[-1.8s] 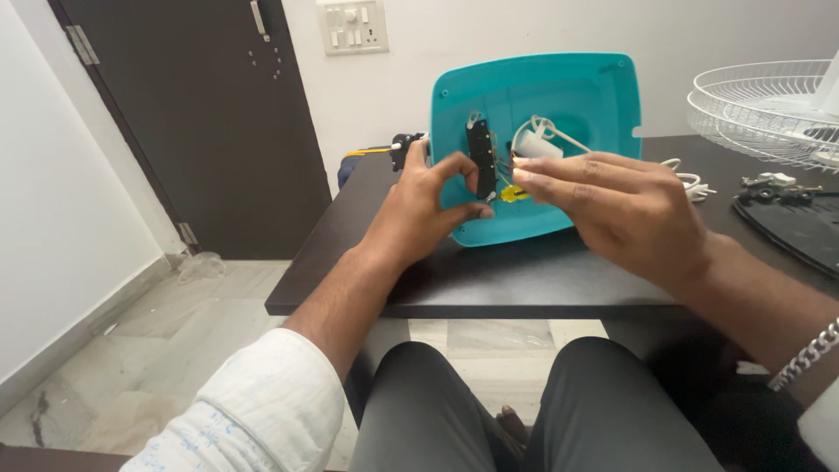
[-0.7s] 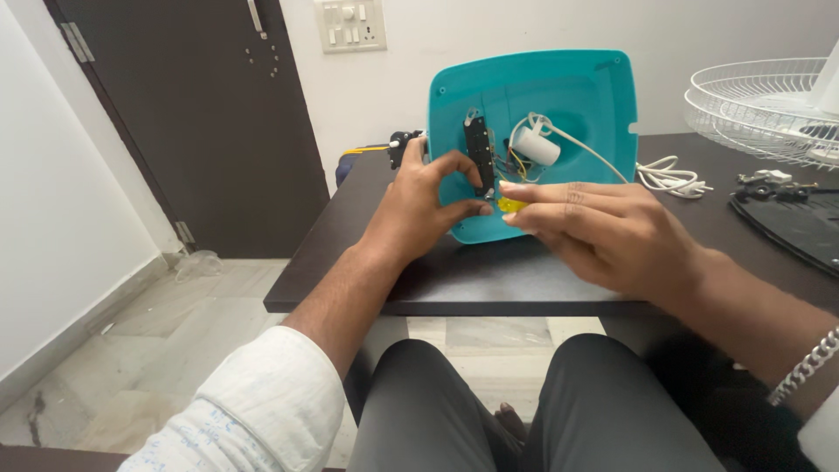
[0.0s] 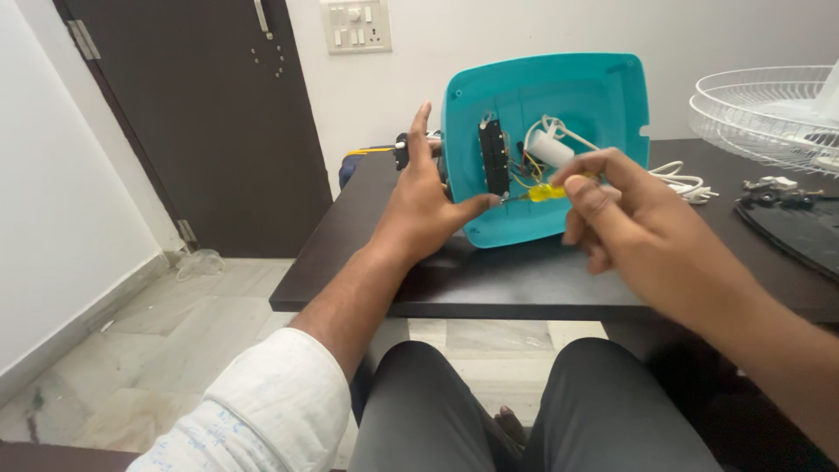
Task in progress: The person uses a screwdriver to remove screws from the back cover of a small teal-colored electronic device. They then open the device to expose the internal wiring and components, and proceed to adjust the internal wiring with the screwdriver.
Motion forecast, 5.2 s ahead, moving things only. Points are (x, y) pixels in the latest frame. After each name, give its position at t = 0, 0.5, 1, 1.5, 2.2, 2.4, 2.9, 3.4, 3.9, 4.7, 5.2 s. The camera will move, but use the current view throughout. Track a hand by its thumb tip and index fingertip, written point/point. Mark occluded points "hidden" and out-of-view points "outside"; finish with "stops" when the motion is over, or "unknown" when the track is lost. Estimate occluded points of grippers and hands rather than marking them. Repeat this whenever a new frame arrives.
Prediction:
teal plastic fan base: (545, 146) (571, 149) (562, 146) (559, 149) (556, 150) (556, 152) (552, 148) (556, 151) (561, 152) stops
yellow screwdriver: (551, 191) (600, 220) (584, 204) (576, 214) (591, 213) (600, 223) (583, 216) (550, 210) (587, 216) (548, 205) (606, 222)
left hand: (497, 200)/(423, 103) (492, 181)/(471, 135) (503, 181)/(470, 115) (502, 176)/(474, 115) (492, 182)/(465, 113) (492, 184)/(468, 114) (494, 181)/(468, 113) (497, 182)/(471, 115) (501, 182)/(472, 115) (509, 183)/(478, 116) (511, 183)/(482, 117)
right hand: (570, 190)/(555, 197) (619, 214)/(603, 220) (581, 200)/(572, 219) (580, 224)/(574, 220) (556, 200)/(534, 219) (558, 220)/(546, 223) (559, 206)/(545, 228) (558, 219)/(545, 219) (567, 211)/(547, 229) (580, 230)/(582, 233) (576, 216)/(569, 213)

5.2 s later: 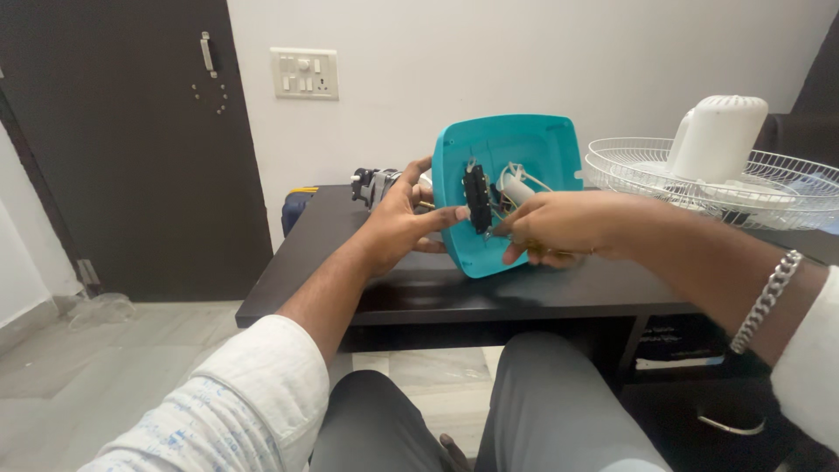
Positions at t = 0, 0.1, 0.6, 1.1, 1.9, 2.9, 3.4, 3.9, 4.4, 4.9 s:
right hand: (515, 243)/(508, 242) (515, 241)/(509, 231) (517, 232)/(493, 246) (524, 233)/(512, 242) (524, 231)/(508, 239) (510, 236)/(488, 243) (516, 251)/(528, 265) (512, 243)/(507, 253) (512, 241)/(501, 257) (510, 242)/(487, 254)

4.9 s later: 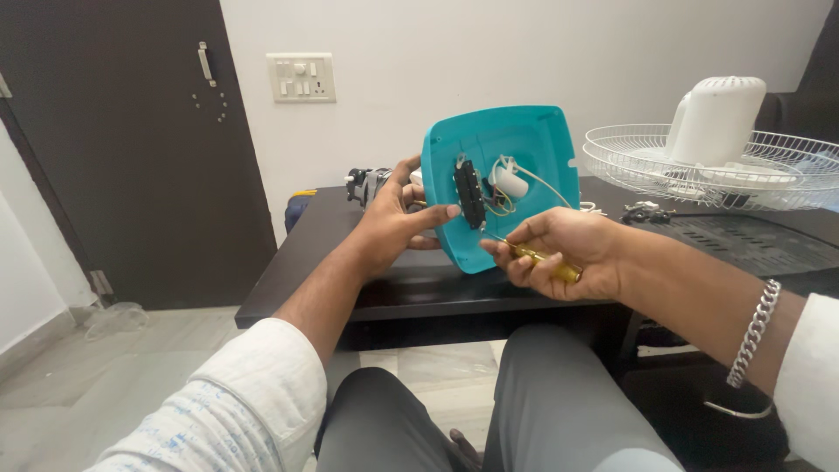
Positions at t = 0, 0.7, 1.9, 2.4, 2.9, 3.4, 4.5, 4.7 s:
yellow screwdriver: (535, 257) (547, 246) (570, 235) (547, 263) (531, 263) (531, 265) (499, 239) (493, 234)
right hand: (509, 237)/(487, 249) (506, 229)/(485, 241) (567, 209)/(551, 221) (530, 239)/(517, 246) (510, 239)/(493, 239) (513, 242)/(494, 240) (517, 254)/(527, 260) (513, 242)/(521, 253)

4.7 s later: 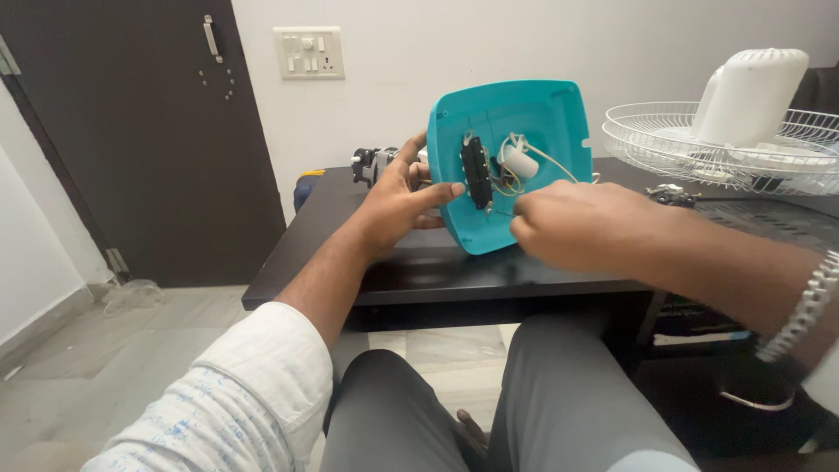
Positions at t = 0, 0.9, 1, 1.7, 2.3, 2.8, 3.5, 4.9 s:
yellow screwdriver: (509, 216) (552, 243) (548, 236) (528, 236) (538, 226) (544, 218) (554, 204) (529, 228)
left hand: (460, 190)/(430, 133) (446, 190)/(422, 131) (445, 189)/(422, 132) (443, 188)/(422, 128) (448, 190)/(424, 132) (448, 190)/(427, 132) (442, 188)/(422, 130) (442, 186)/(421, 127)
right hand: (530, 225)/(537, 237) (526, 219)/(497, 228) (527, 218)/(495, 223) (507, 213)/(497, 218) (506, 208)/(492, 222) (514, 220)/(529, 231) (531, 167)/(521, 187) (501, 212)/(466, 220)

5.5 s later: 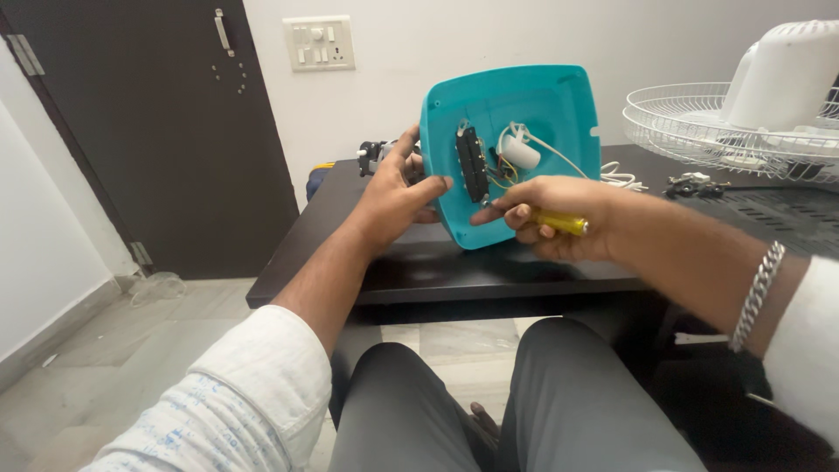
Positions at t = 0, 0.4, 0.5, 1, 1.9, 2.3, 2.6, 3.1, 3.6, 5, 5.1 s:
yellow screwdriver: (543, 218) (495, 154) (506, 162) (568, 210) (544, 248) (536, 238) (530, 232) (533, 225) (532, 228) (490, 202) (487, 203)
right hand: (503, 204)/(483, 223) (525, 217)/(527, 218) (521, 219)/(526, 216) (512, 193)/(538, 221) (537, 218)/(499, 232) (521, 220)/(492, 229) (514, 215)/(493, 219) (510, 207)/(502, 208) (509, 210)/(504, 209) (511, 207)/(522, 219) (514, 208)/(523, 216)

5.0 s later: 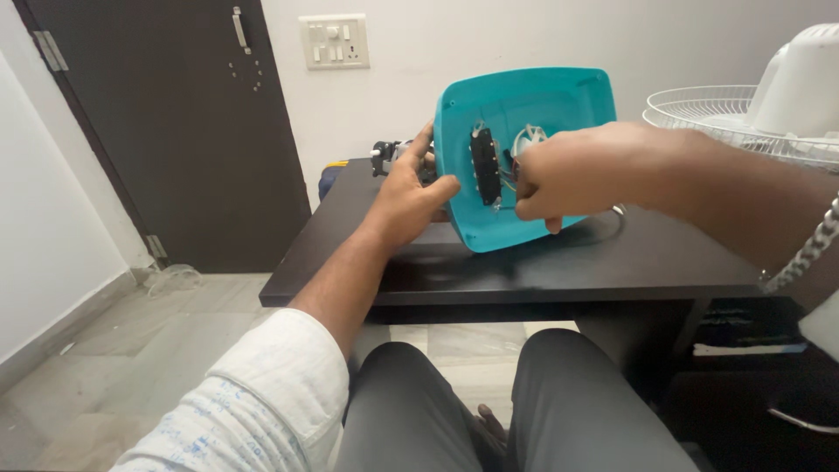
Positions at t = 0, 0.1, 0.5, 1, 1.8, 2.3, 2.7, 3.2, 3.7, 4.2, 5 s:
yellow screwdriver: (513, 208) (509, 209) (553, 152) (511, 192) (498, 198) (554, 188) (694, 171) outside (812, 239) (807, 193) (559, 159)
small metal screw: (497, 206) (497, 206) (497, 206) (497, 206) (470, 209) (528, 185) (669, 158) (804, 227) (779, 256) (780, 263) (780, 263)
left hand: (454, 184)/(434, 119) (452, 183)/(435, 117) (434, 171)/(405, 111) (468, 224)/(474, 187) (470, 215)/(460, 213) (515, 193)/(516, 182) (653, 179)/(647, 164) (759, 235)/(771, 213) (736, 237)/(742, 220) (708, 197)/(716, 175) (515, 166)/(503, 132)
right hand: (534, 214)/(544, 227) (538, 216)/(545, 223) (556, 157)/(551, 174) (488, 207)/(502, 201) (478, 215)/(483, 211) (515, 202)/(519, 190) (657, 177)/(636, 182) (802, 239)/(808, 242) (788, 265)/(786, 259) (775, 218)/(781, 203) (569, 166)/(552, 152)

